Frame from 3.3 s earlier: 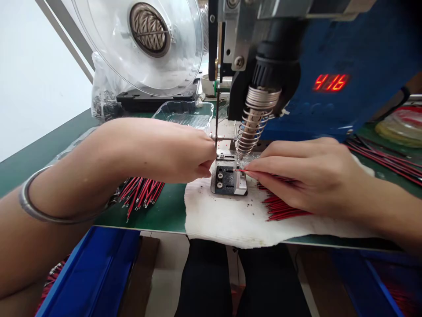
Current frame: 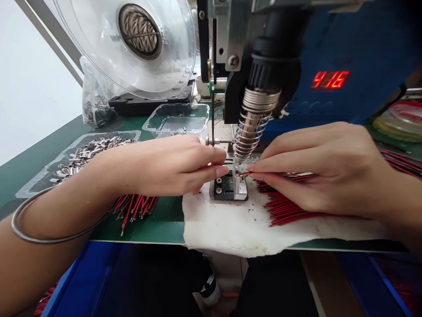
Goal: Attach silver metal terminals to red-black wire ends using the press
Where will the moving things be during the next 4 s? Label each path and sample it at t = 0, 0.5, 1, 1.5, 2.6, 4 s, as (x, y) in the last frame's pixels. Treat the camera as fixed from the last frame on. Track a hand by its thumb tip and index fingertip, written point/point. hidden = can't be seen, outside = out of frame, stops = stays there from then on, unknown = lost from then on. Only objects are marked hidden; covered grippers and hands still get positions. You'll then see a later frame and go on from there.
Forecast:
silver metal terminal: (229, 163) (229, 162) (232, 165) (234, 168) stops

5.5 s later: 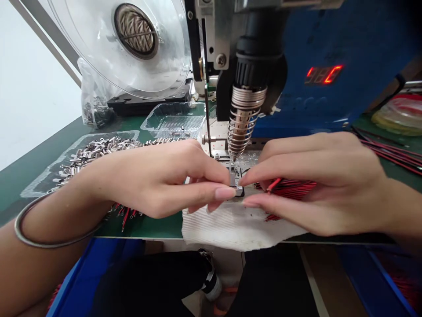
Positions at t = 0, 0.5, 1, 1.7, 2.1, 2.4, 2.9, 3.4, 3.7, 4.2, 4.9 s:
red-black wire: (273, 185) (269, 207) (259, 209) (260, 207) (265, 213) (262, 212) (261, 207) (262, 214) (259, 213) (260, 206) (263, 197)
silver metal terminal: (237, 188) (246, 201) hidden hidden hidden (246, 204) (253, 217) (251, 216) (250, 215) (248, 214) hidden
left hand: (228, 196)/(200, 215) (245, 216)/(217, 233) (275, 240)/(231, 219) (252, 213)/(227, 232) (249, 216)/(234, 244) (239, 206)/(223, 224) (244, 211)/(243, 225) (249, 220)/(238, 241) (240, 218)/(231, 243) (230, 209)/(235, 230) (256, 200)/(251, 229)
right hand: (240, 196)/(243, 194) (249, 201)/(244, 208) (256, 201)/(270, 220) (259, 197)/(283, 222) (258, 200)/(279, 221) (256, 198)/(272, 217) (257, 200)/(278, 219) (263, 211)/(280, 225) (261, 208)/(279, 226) (262, 203)/(291, 222) (264, 194)/(281, 211)

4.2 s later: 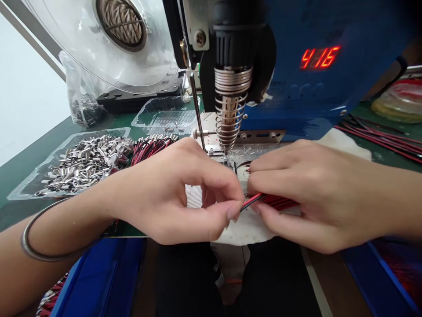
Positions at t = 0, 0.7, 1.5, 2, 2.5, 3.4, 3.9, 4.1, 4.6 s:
red-black wire: (253, 201) (256, 191) (258, 182) (271, 232) (246, 174) (233, 163) stops
silver metal terminal: (240, 210) hidden hidden hidden (216, 164) (222, 161) stops
left hand: (222, 205)/(226, 226) (247, 194)/(242, 225) (225, 212)/(207, 221) (242, 226)/(214, 245) (219, 181)/(195, 189) (221, 170)/(201, 178) (220, 165)/(204, 178) (222, 166)/(202, 178) (223, 165)/(207, 178)
right hand: (255, 197)/(285, 215) (257, 188)/(276, 205) (253, 181)/(264, 197) (243, 214)/(250, 213) (250, 177)/(262, 183) (234, 164)/(244, 173) (233, 162)/(241, 169) stops

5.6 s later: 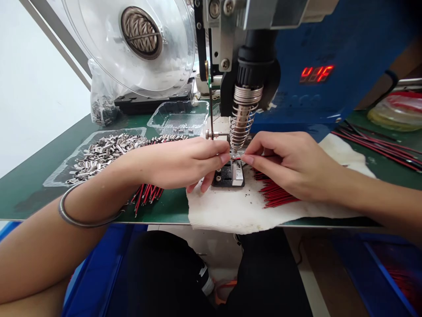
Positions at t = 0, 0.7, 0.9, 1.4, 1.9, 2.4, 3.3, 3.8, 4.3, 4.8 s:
left hand: (232, 162)/(215, 171) (233, 161)/(215, 171) (232, 160)/(216, 171) (232, 163)/(227, 172) (232, 163)/(225, 173) (229, 160)/(216, 171) (226, 161)/(214, 176) (229, 165)/(212, 177) (203, 168)/(194, 181) (204, 174)/(193, 181)

